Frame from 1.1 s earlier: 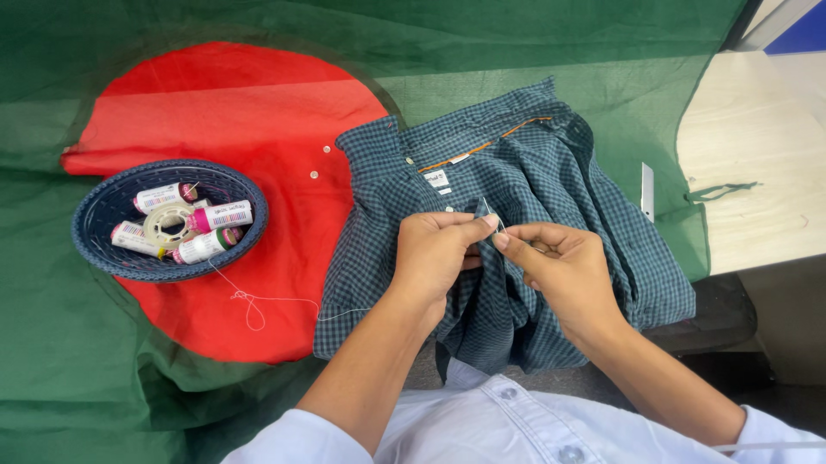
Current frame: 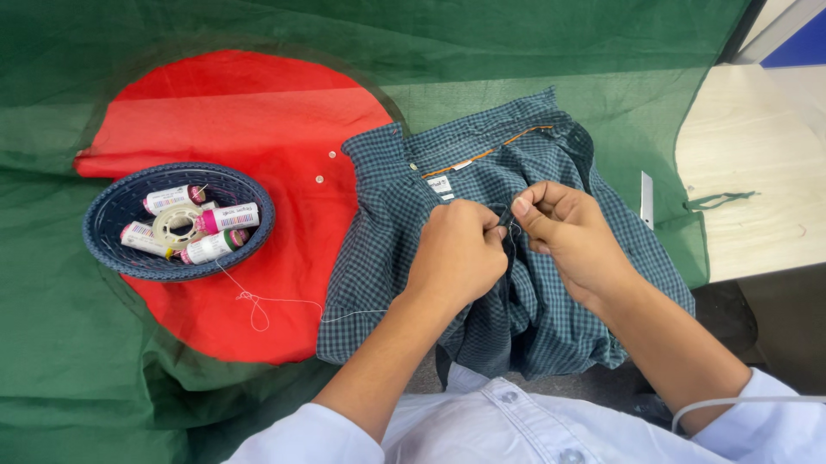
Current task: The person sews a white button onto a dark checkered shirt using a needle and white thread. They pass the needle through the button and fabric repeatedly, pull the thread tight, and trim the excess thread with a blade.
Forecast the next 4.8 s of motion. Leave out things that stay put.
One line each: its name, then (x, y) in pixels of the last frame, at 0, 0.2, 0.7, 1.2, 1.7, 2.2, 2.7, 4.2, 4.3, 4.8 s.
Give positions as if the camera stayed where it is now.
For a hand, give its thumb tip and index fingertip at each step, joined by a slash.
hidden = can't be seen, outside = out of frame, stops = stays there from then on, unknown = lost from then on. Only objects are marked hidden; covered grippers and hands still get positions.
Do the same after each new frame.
dark checkered shirt: (514, 238) (513, 240) (510, 239) (509, 241) (509, 259) (517, 254) (476, 245) stops
metal cutter blade: (647, 200) (647, 200) (647, 200) (647, 200) (647, 200) (647, 200) (647, 200) (514, 229) (509, 229) (507, 226)
sewing needle: (514, 214) (558, 161) (681, 142) (683, 109) (675, 84) (691, 67) (577, 68) hidden hidden hidden
length of white thread: (512, 232) (527, 208) (562, 185) (573, 168) (580, 175) (580, 156) (546, 178) (482, 171) stops
left hand: (498, 232)/(490, 248) (490, 247)/(486, 248) (474, 233)/(470, 238) (475, 246)/(502, 227) (523, 259)/(517, 259) (499, 240)/(492, 254) (534, 248)/(529, 256) (483, 187)/(489, 195) (485, 187)/(492, 196) (494, 188)/(499, 196)
right hand: (515, 204)/(517, 210) (567, 159)/(567, 163) (710, 128)/(682, 133) (725, 87)/(691, 94) (713, 64)/(679, 78) (725, 42)/(699, 61) (599, 59)/(587, 58) (528, 244)/(522, 249) stops

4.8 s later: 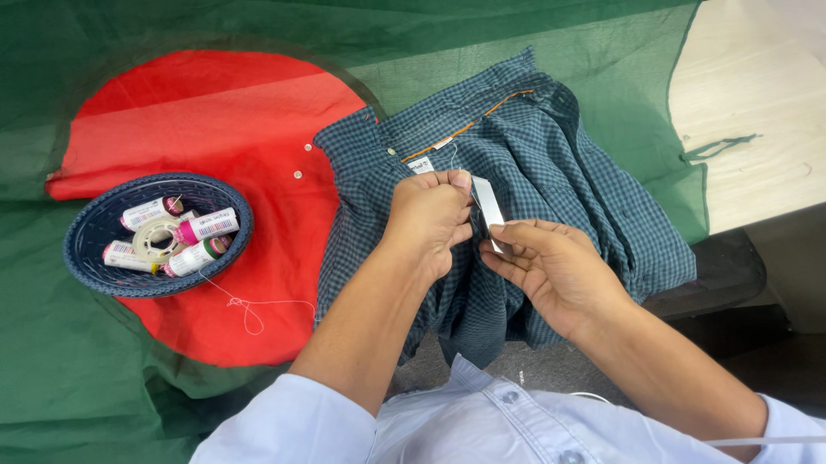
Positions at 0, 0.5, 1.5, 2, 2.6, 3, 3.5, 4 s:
metal cutter blade: (489, 209) (493, 205) (560, 149) stops
sewing needle: hidden hidden (355, 126) (145, 232) hidden hidden hidden hidden
length of white thread: (452, 156) (463, 160) (379, 117) (172, 169) hidden hidden hidden hidden
looped white thread: (250, 308) (250, 308) (250, 308) (250, 308) (250, 308) (240, 276) (196, 215) (167, 192)
left hand: (469, 171)/(476, 179) (486, 170)/(491, 180) (332, 97)/(355, 106) (118, 224)/(117, 219) (78, 275)/(26, 291) (156, 275)/(135, 276) (229, 221)/(210, 192) (19, 160)/outside
right hand: (506, 226)/(500, 231) (502, 219)/(501, 230) (402, 151)/(391, 158) (205, 118)/(202, 134) (267, 218)/(275, 215) (246, 283)/(249, 271) (198, 179)/(176, 180) (314, 157)/(304, 131)

